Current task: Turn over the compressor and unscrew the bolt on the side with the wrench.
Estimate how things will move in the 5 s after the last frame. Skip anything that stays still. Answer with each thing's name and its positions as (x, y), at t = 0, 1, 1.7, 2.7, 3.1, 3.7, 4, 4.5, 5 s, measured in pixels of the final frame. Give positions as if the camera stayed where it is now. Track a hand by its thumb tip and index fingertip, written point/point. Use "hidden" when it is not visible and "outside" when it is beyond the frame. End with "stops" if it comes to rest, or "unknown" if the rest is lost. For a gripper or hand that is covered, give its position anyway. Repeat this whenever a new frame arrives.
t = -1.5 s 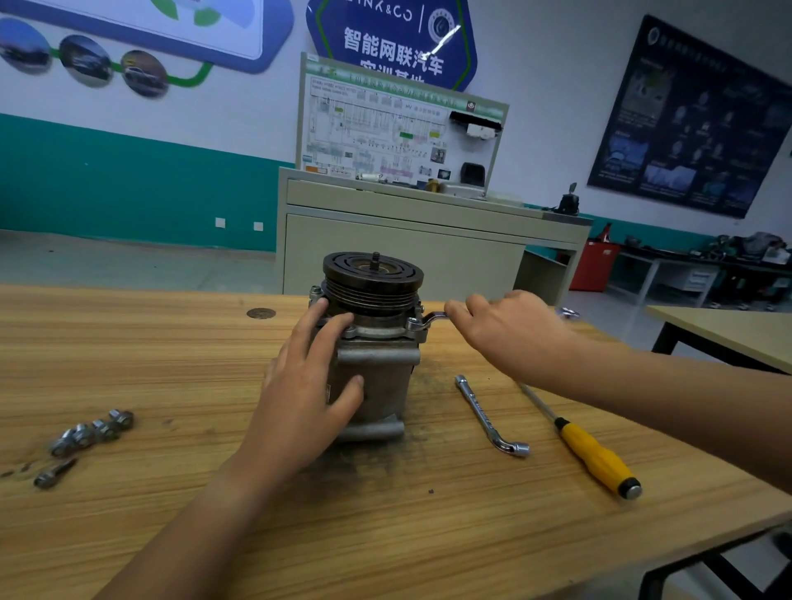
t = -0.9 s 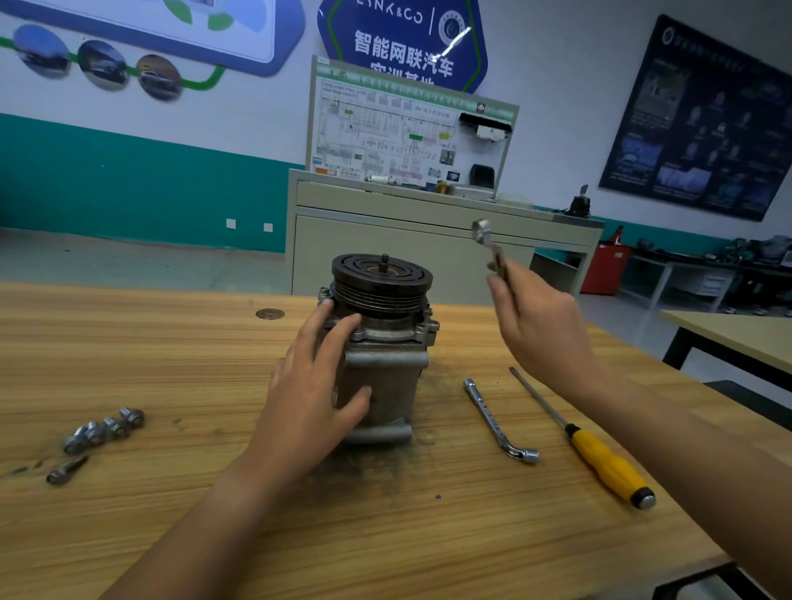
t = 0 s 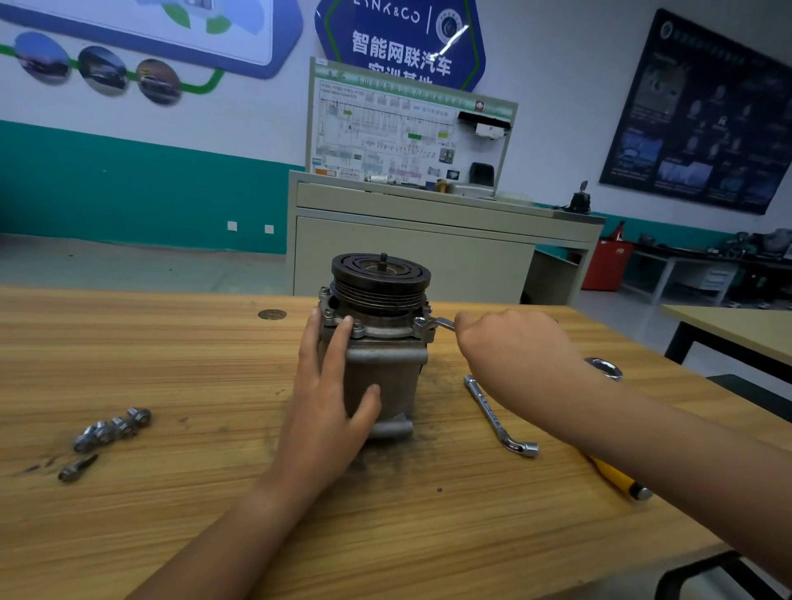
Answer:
offset ring wrench: (515, 344) (505, 346) (483, 310) (505, 334) (504, 331) (513, 330) (471, 304) (503, 328) (511, 329)
left hand: (381, 384)/(359, 315) (373, 382)/(367, 330) (367, 374)/(350, 311) (369, 374)/(352, 313) (365, 373)/(350, 318) (366, 372)/(351, 317) (366, 372)/(351, 314) (367, 381)/(357, 322) (371, 380)/(360, 318)
right hand: (479, 340)/(462, 328) (465, 353)/(450, 344) (475, 311)/(451, 296) (477, 324)/(463, 310) (475, 320)/(454, 308) (470, 331)/(474, 325) (465, 302)/(446, 292) (480, 321)/(478, 322) (475, 335)/(473, 329)

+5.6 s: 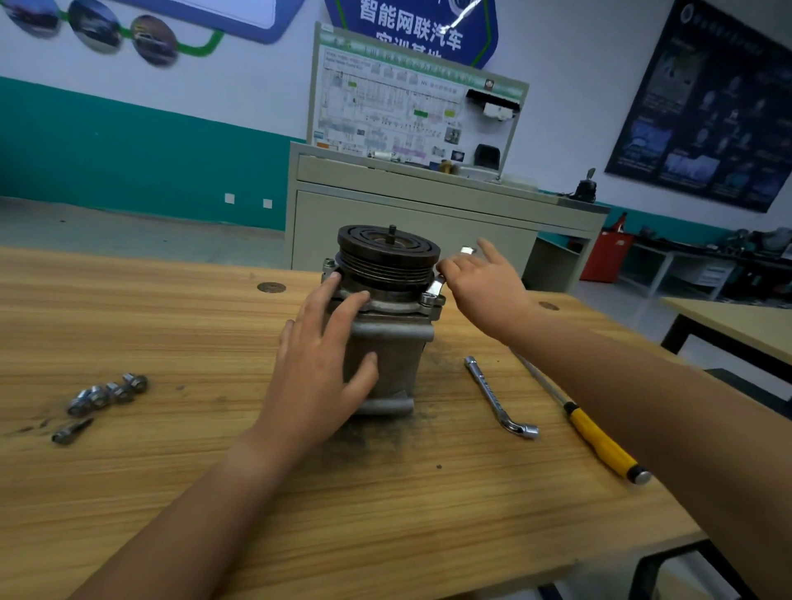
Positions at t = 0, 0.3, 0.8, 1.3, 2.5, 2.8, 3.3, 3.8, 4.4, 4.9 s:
offset ring wrench: (453, 268) (509, 272) (519, 325) (519, 297) (512, 317) (517, 316) (521, 306) (520, 307) (508, 290) (497, 266)
right hand: (455, 278)/(439, 255) (486, 273)/(480, 275) (493, 322)/(478, 325) (510, 306)/(489, 292) (485, 312)/(474, 292) (496, 311)/(462, 284) (490, 307)/(471, 290) (489, 305)/(465, 283) (500, 303)/(479, 279) (475, 270)/(472, 251)

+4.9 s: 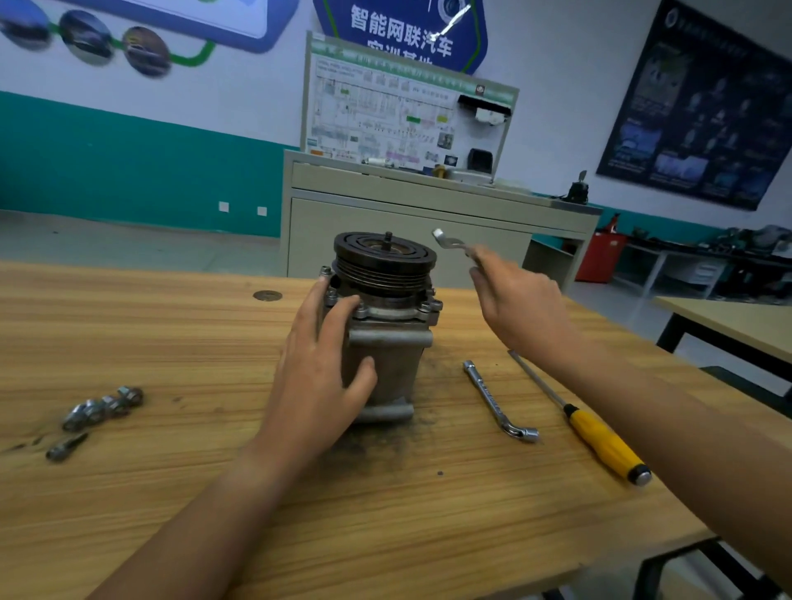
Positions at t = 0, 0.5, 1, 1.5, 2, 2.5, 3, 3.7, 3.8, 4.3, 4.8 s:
offset ring wrench: (494, 270) (519, 329) (501, 292) (509, 278) (522, 322) (521, 324) (469, 281) (513, 326) (513, 331) (518, 298) (489, 291)
left hand: (372, 358)/(357, 294) (369, 359)/(354, 293) (371, 357)/(357, 294) (373, 355)/(358, 293) (368, 358)/(355, 296) (368, 360)/(355, 297) (365, 355)/(354, 293) (363, 360)/(348, 302) (362, 359)/(349, 302) (363, 356)/(344, 294) (355, 346)/(323, 276)
right hand: (472, 275)/(468, 255) (485, 318)/(465, 303) (493, 295)/(473, 275) (484, 279)/(484, 268) (496, 311)/(459, 285) (472, 311)/(475, 293) (460, 283)/(442, 272) (490, 321)/(469, 300) (495, 327)/(469, 306) (476, 308)/(474, 296) (463, 292)/(457, 276)

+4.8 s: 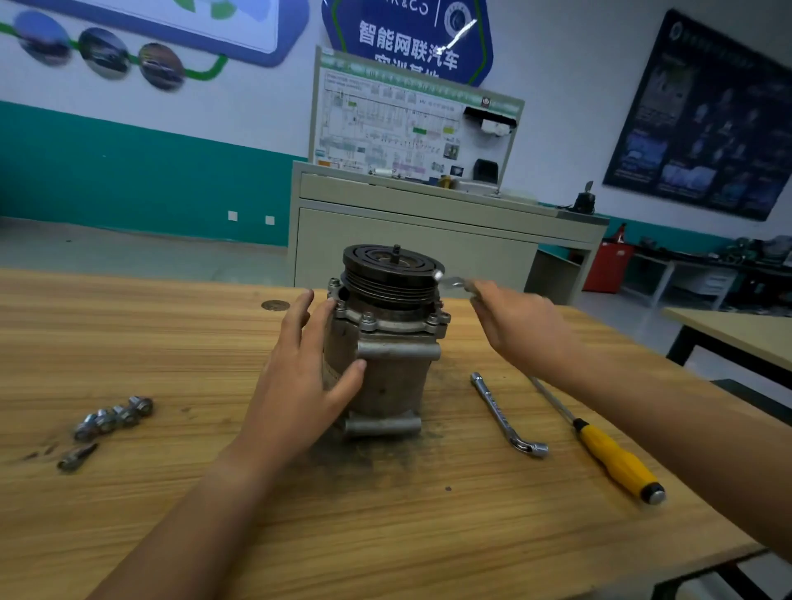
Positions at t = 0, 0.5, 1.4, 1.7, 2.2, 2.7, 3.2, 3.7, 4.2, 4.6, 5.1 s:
offset ring wrench: (497, 304) (515, 343) (471, 288) (529, 314) (532, 334) (503, 303) (519, 300) (532, 344) (501, 350) (468, 365) (474, 367)
left hand: (364, 359)/(333, 289) (355, 357)/(326, 294) (378, 374)/(352, 296) (380, 378)/(358, 303) (358, 354)/(355, 338) (359, 355)/(361, 338) (360, 366)/(359, 344) (358, 361)/(359, 335) (360, 352)/(358, 330) (347, 328)/(330, 285) (349, 313)/(358, 287)
right hand: (471, 306)/(465, 289) (474, 326)/(463, 308) (476, 293)/(454, 279) (509, 316)/(502, 295) (490, 332)/(480, 318) (495, 304)/(479, 301) (492, 292)/(484, 280) (506, 328)/(480, 305) (459, 335)/(470, 335) (429, 346)/(450, 371) (430, 344)/(447, 368)

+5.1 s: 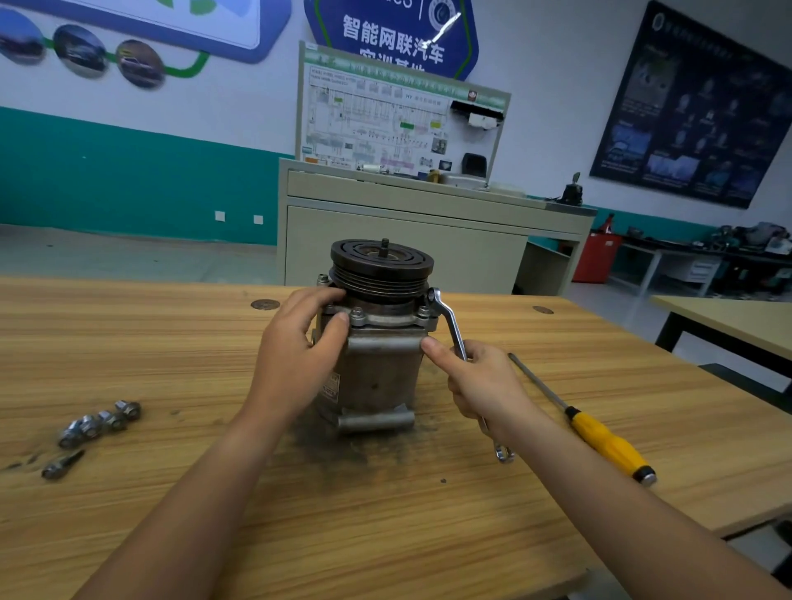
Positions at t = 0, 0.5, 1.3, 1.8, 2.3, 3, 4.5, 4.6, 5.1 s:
offset ring wrench: (465, 359) (476, 351) (508, 324) (521, 313) (432, 275) (515, 324) (517, 325) (513, 338) (517, 314)
left hand: (338, 308)/(346, 282) (362, 340)/(350, 299) (357, 351)/(356, 354) (364, 352)/(365, 347) (361, 349)/(367, 345) (360, 351)/(367, 349) (364, 360)/(370, 348) stops
right hand: (421, 337)/(438, 361) (437, 328)/(440, 348) (459, 309)/(453, 300) (472, 312)/(474, 301) (439, 279)/(414, 262) (497, 313)/(488, 312) (492, 317)/(479, 309) (485, 328)/(464, 313) (480, 312)/(475, 305)

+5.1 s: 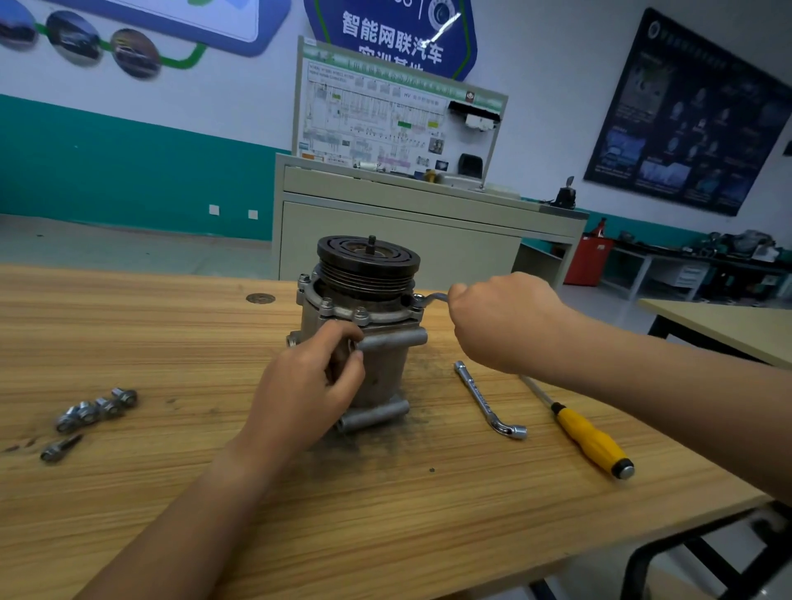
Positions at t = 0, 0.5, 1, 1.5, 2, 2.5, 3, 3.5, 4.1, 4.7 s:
offset ring wrench: (506, 310) (498, 313) (502, 303) (477, 284) (489, 250) (501, 324) (495, 291) (475, 290) (504, 322) (504, 295)
right hand: (471, 307)/(466, 301) (474, 317)/(465, 306) (464, 302)/(467, 300) (470, 286)/(456, 278) (473, 249)/(476, 255) (480, 317)/(461, 307) (482, 292)/(467, 284) (466, 301)/(455, 285) (485, 314)/(470, 308) (478, 299)/(466, 286)

